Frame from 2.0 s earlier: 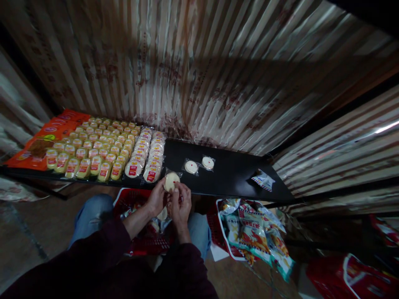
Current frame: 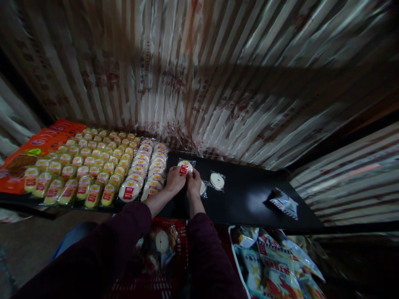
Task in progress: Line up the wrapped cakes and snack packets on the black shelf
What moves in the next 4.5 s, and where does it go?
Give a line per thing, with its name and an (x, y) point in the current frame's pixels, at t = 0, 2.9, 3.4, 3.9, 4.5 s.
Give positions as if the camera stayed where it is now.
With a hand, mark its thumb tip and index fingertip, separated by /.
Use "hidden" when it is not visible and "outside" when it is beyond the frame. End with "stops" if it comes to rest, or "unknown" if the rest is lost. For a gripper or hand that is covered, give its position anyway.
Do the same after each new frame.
round white wrapped cake with red label: (185, 168) (175, 153) stops
left hand: (185, 176)/(187, 171) (181, 160)/(184, 160) unknown
right hand: (190, 171)/(191, 168) (178, 161)/(178, 157) unknown

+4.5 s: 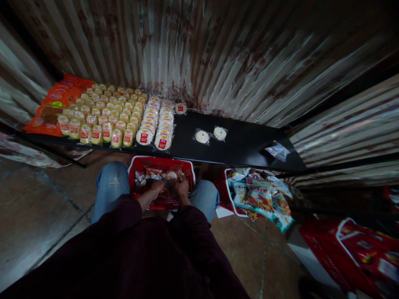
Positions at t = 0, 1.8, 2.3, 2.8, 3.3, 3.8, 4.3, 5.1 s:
round white wrapped cake with red label: (171, 177) (164, 176) (166, 180) (164, 180) (168, 178) (169, 178) (169, 176) (165, 178)
left hand: (168, 182)/(167, 183) (163, 181)/(161, 178) (159, 178)/(158, 177) (163, 177)/(161, 176) (164, 178)/(161, 176) (166, 179)/(162, 177) (169, 178)/(169, 176) (161, 177)/(163, 177)

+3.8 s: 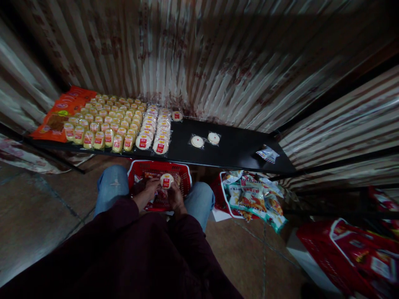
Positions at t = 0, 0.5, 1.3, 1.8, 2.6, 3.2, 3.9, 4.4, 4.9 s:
round white wrapped cake with red label: (166, 181) (166, 180) (163, 181) (168, 181) (174, 177) (180, 172) (187, 154) (187, 143) (188, 135)
left hand: (164, 182)/(160, 181) (167, 181)/(166, 180) (159, 180)/(162, 181) (166, 180)/(167, 181) (169, 182)/(169, 177) (174, 177)/(175, 171) (179, 162)/(180, 156) (178, 152)/(178, 148) (179, 146)/(180, 141)

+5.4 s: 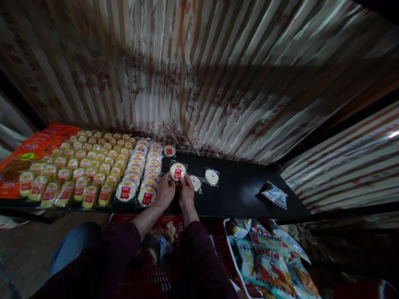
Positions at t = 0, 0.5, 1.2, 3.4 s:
round white wrapped cake with red label: (178, 172) (177, 164) (172, 154) (168, 158)
left hand: (172, 183)/(173, 173) (174, 173)/(171, 166) (175, 160)/(175, 157) (172, 208)/(176, 204)
right hand: (182, 178)/(184, 173) (180, 170)/(182, 166) (175, 160)/(176, 156) (172, 205)/(169, 195)

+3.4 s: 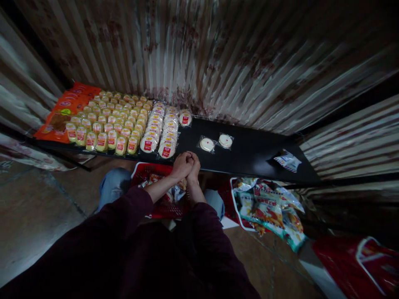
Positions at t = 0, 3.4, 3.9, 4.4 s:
left hand: (188, 160)/(192, 158) (164, 184)/(163, 185) (165, 185)/(163, 186) (167, 191)/(163, 189)
right hand: (189, 158)/(186, 152) (173, 191)/(171, 187) (174, 191)/(174, 185) (176, 190)/(178, 185)

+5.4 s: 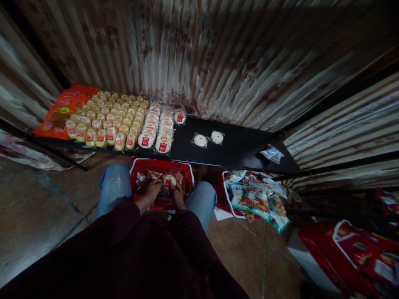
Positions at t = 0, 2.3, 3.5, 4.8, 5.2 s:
round white wrapped cake with red label: (169, 181) (172, 180) (185, 168) (190, 134) (189, 131)
left hand: (163, 183)/(163, 182) (169, 182)/(168, 178) (176, 172)/(179, 168) (185, 142)/(185, 134) (186, 138)/(184, 130)
right hand: (171, 184)/(170, 180) (180, 181)/(175, 180) unknown

